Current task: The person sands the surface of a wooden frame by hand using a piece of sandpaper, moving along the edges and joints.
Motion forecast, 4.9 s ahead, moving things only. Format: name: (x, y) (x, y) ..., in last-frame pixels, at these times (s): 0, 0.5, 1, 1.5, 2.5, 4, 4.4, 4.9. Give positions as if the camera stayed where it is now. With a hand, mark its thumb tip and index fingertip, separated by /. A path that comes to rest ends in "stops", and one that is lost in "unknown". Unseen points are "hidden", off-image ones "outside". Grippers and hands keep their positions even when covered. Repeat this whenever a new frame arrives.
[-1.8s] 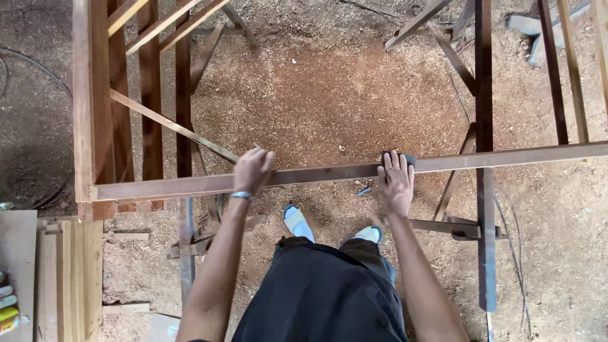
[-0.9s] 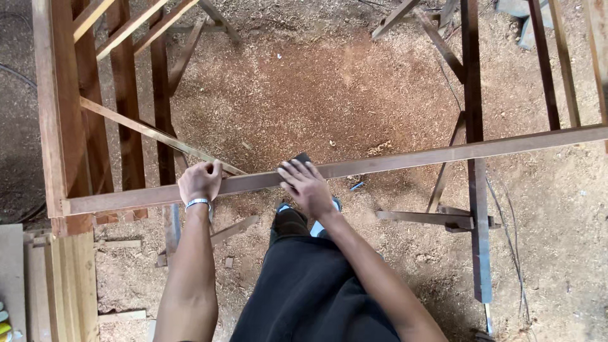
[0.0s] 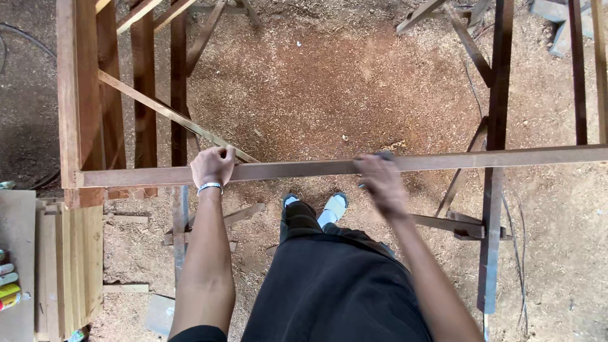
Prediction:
dark sandpaper piece: (378, 160) (295, 178) (458, 176) (304, 159) (484, 164) (406, 160) (332, 159) (375, 166)
left hand: (230, 145)/(228, 157) (232, 145)/(230, 158) (231, 146)/(230, 158) (229, 147)/(227, 159) (225, 142)/(224, 153) (227, 141)/(227, 151) (227, 142)/(228, 151) (160, 149)/(159, 153)
right hand: (363, 172)/(356, 163) (291, 203)/(283, 184) (439, 180)/(437, 166) (291, 179)/(287, 160) (458, 150)/(465, 142) (390, 166)/(389, 159) (311, 168)/(314, 151) (353, 154)/(364, 143)

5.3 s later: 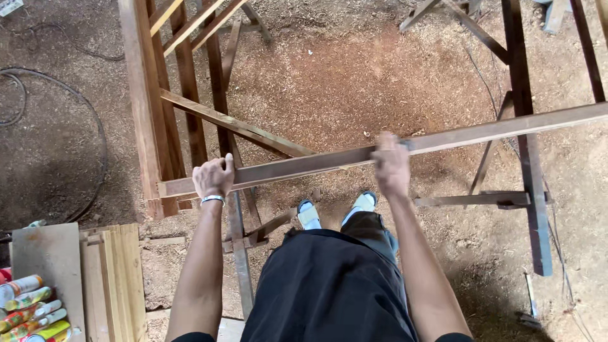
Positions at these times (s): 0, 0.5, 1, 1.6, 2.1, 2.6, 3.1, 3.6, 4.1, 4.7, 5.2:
dark sandpaper piece: (395, 147) (370, 153) (383, 150) (391, 148) (390, 149) (382, 146) (399, 141) (386, 134) (345, 147) (350, 156) (342, 157)
right hand: (376, 154)/(371, 147) (366, 158)/(366, 151) (373, 156)/(379, 140) (361, 152)/(363, 143) (374, 163)/(373, 159) (373, 153)/(374, 141) (373, 150)/(372, 138) (367, 141)/(366, 129) (326, 162)/(323, 146) (343, 167)/(339, 151) (341, 170)/(336, 155)

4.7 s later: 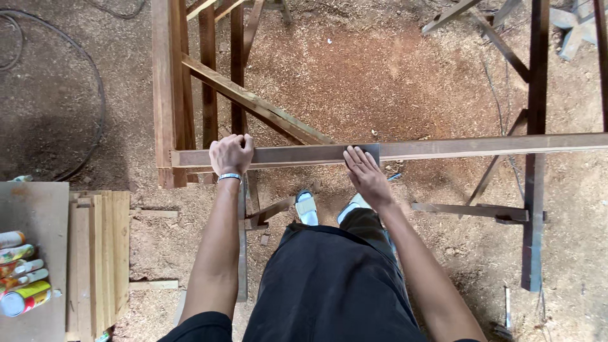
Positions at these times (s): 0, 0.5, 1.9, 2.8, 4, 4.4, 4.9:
dark sandpaper piece: (364, 155) (356, 156) (379, 142) (371, 156) (341, 148) (365, 152) (381, 144)
right hand: (356, 166)/(354, 149) (353, 168)/(350, 152) (355, 147)/(361, 132) (347, 170)/(350, 152) (319, 161)/(326, 141) (351, 165)/(351, 142) (368, 158)/(363, 136)

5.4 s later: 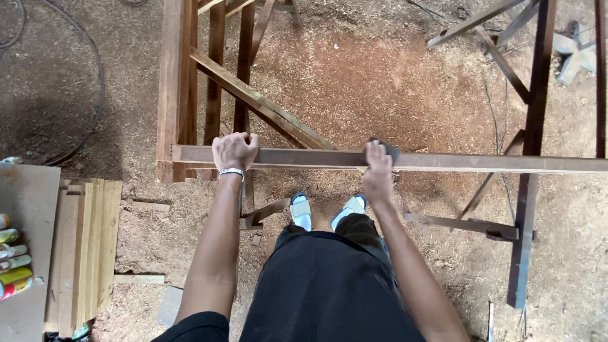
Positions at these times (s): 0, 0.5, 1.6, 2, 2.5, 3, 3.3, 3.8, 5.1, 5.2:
dark sandpaper piece: (383, 152) (358, 169) (351, 165) (342, 168) (357, 170) (361, 161) (364, 167) (355, 160) (365, 168) (370, 164)
right hand: (375, 168)/(370, 143) (349, 179)/(345, 157) (346, 180)/(339, 157) (346, 179)/(337, 158) (353, 178)/(344, 160) (353, 174)/(344, 153) (356, 174)/(345, 154) (354, 174)/(345, 152) (361, 179)/(349, 159) (363, 178)/(354, 156)

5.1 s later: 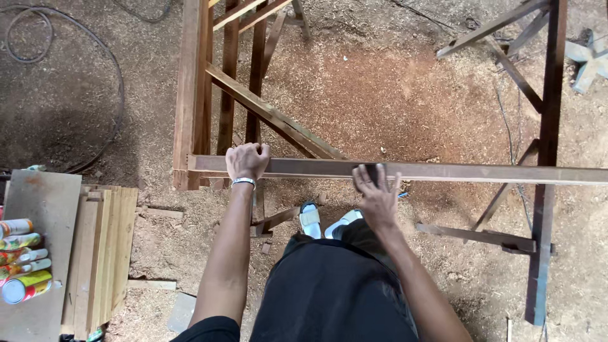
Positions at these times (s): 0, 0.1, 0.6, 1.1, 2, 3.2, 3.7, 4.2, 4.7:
dark sandpaper piece: (370, 176) (375, 171) (400, 170) (345, 164) (323, 157) (377, 151) (379, 165) (318, 165) (407, 182)
left hand: (262, 144)/(257, 159) (262, 144)/(257, 160) (260, 145)/(256, 159) (256, 142)/(251, 156) (259, 138)/(255, 152) (270, 132)/(268, 146) (282, 142)/(275, 151) (280, 143)/(269, 155) (259, 149)/(251, 159)
right hand: (366, 186)/(353, 167) (368, 185)/(358, 164) (392, 183)/(386, 160) (340, 180)/(338, 157) (321, 165)/(309, 144) (363, 166)/(356, 143) (369, 174)/(363, 154) (320, 179)/(309, 157) (388, 190)/(390, 170)

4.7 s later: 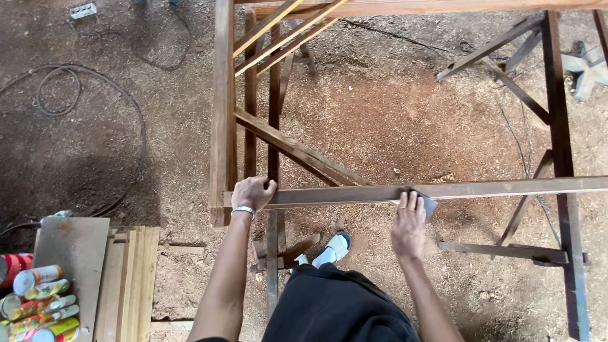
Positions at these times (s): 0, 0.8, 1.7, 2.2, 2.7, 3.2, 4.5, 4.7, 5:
dark sandpaper piece: (418, 202) (379, 186) (327, 191) (397, 183) (354, 182) (312, 183) (294, 188) (318, 183) (375, 177)
left hand: (272, 181)/(265, 190) (265, 177)/(258, 184) (264, 179)/(255, 189) (265, 177)/(257, 187) (262, 179)/(255, 186) (261, 178)/(255, 186) stops
right hand: (400, 211)/(401, 191) (366, 199)/(362, 175) (325, 206)/(316, 189) (388, 193)/(381, 174) (352, 192)/(340, 181) (317, 195)/(305, 182) (303, 202)/(287, 191) (325, 196)/(308, 186) (362, 190)/(356, 174)

